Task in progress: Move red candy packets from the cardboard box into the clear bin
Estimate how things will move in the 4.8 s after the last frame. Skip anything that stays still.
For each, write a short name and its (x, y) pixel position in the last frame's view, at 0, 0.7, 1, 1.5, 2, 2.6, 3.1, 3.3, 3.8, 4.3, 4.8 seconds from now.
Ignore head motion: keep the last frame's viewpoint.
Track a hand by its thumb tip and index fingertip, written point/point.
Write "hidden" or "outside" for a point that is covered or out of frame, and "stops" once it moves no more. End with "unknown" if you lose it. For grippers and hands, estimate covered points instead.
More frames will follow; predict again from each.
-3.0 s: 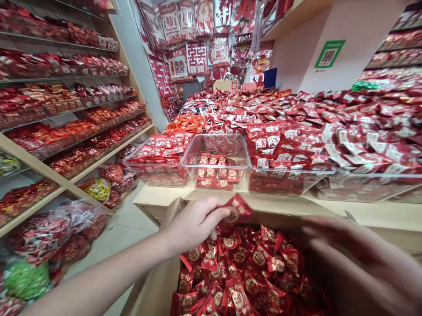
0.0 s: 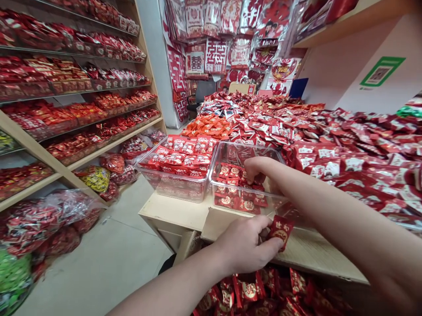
red candy packet with gold emblem: (280, 233) (276, 224) (266, 211) (263, 161) (244, 166) (226, 171) stops
left hand: (280, 241)/(273, 243) (281, 229)/(280, 227) (279, 221)/(274, 209) (272, 278)/(285, 250) (272, 276)/(283, 250) (271, 274)/(281, 250) (272, 273)/(282, 251) (271, 273)/(281, 251) (272, 272)/(283, 251) (272, 274)/(285, 250) outside
right hand: (241, 181)/(245, 178) (245, 190)/(245, 188) (243, 174)/(244, 174) (259, 168)/(254, 155) (226, 198)/(225, 196) (233, 172)/(232, 164) (235, 190)/(232, 187) (237, 198)/(236, 199) (230, 189)/(233, 188) outside/(268, 290) unknown

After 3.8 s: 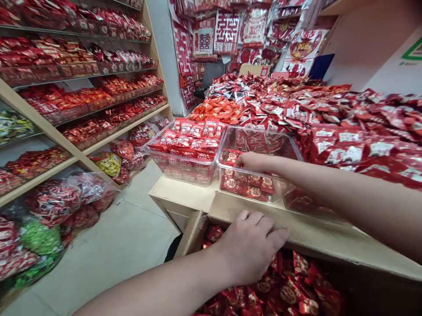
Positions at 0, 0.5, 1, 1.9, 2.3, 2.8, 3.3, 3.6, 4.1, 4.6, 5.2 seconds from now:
red candy packet with gold emblem: hidden hidden hidden (337, 214) (332, 219) (273, 140) hidden hidden hidden hidden hidden
red candy packet with gold emblem: hidden hidden hidden (292, 224) (293, 240) (259, 197) (249, 192) (249, 192) (250, 171) (263, 177) hidden
red candy packet with gold emblem: hidden hidden hidden hidden hidden hidden (238, 173) (238, 172) (229, 167) (235, 169) (227, 165)
left hand: (276, 250)/(288, 232) (276, 251)/(291, 230) (304, 300)/(329, 291) (317, 203)/(312, 192) (317, 213)/(307, 219) (272, 172)/(270, 171) (258, 169)/(257, 168) (258, 168)/(256, 167) (252, 165)/(243, 152) (256, 164)/(248, 155) (239, 160)/(235, 153)
right hand: (237, 173)/(240, 172) (297, 302)/(269, 267) unknown

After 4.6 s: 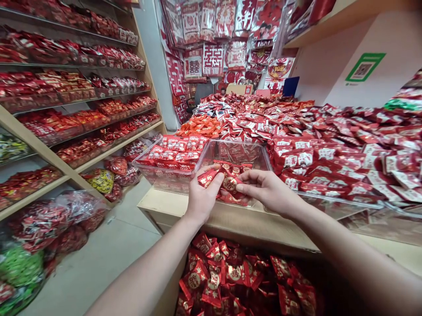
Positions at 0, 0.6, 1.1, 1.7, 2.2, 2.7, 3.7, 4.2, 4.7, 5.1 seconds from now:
red candy packet with gold emblem: (208, 178) (202, 175) (205, 175) (208, 185) (224, 154) (215, 164) hidden hidden hidden hidden
red candy packet with gold emblem: hidden hidden hidden hidden hidden hidden hidden hidden (262, 246) (272, 232)
red candy packet with gold emblem: hidden hidden hidden hidden hidden hidden hidden hidden (246, 238) (258, 211)
left hand: (223, 173)/(219, 165) (212, 171)/(210, 165) (214, 171)/(213, 166) (192, 172)/(202, 156) (255, 217)/(260, 217) (257, 235)/(261, 226) (253, 221)/(260, 219) (255, 218)/(261, 217) (258, 219)/(269, 209) (263, 222)/(261, 198)
right hand: (236, 187)/(235, 186) (231, 156)/(230, 158) (227, 169)/(228, 165) (211, 182)/(209, 183) (229, 157)/(230, 158) (214, 169)/(216, 164) unknown

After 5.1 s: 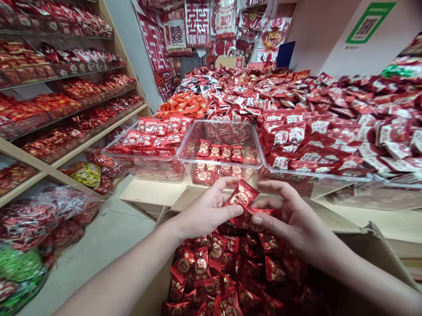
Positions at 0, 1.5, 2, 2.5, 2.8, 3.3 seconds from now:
red candy packet with gold emblem: (256, 219) hidden (273, 176) (211, 148) (201, 154) (214, 153)
red candy packet with gold emblem: (242, 197) (243, 208) (202, 170) (178, 156) (180, 159) (184, 170)
left hand: (247, 208)/(246, 182) (253, 225)/(255, 199) (213, 172)/(210, 168) (189, 159)/(182, 148) (196, 164)/(188, 153) (200, 166)/(195, 160)

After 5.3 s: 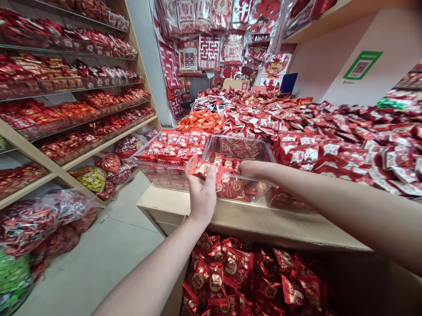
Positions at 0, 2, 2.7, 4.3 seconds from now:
left hand: (213, 168)/(201, 161) (257, 220)/(258, 214) stops
right hand: (240, 187)/(240, 185) (228, 163)/(231, 160) (221, 160)/(219, 157) (229, 173)/(227, 168)

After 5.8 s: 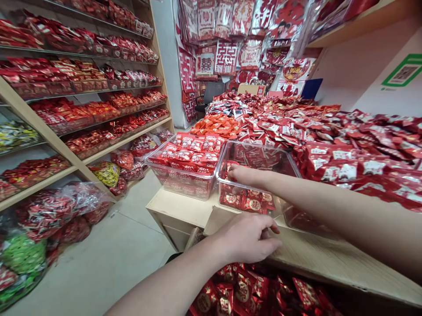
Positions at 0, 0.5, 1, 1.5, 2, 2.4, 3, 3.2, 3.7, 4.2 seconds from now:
right hand: (232, 191)/(231, 184) (233, 183)/(229, 171) (226, 186)/(227, 164) (226, 178)/(227, 167) (224, 179)/(227, 165) (226, 174)/(229, 166) (226, 171)/(231, 165) (231, 168)/(232, 164) (238, 177)/(232, 168) (238, 180)/(234, 169)

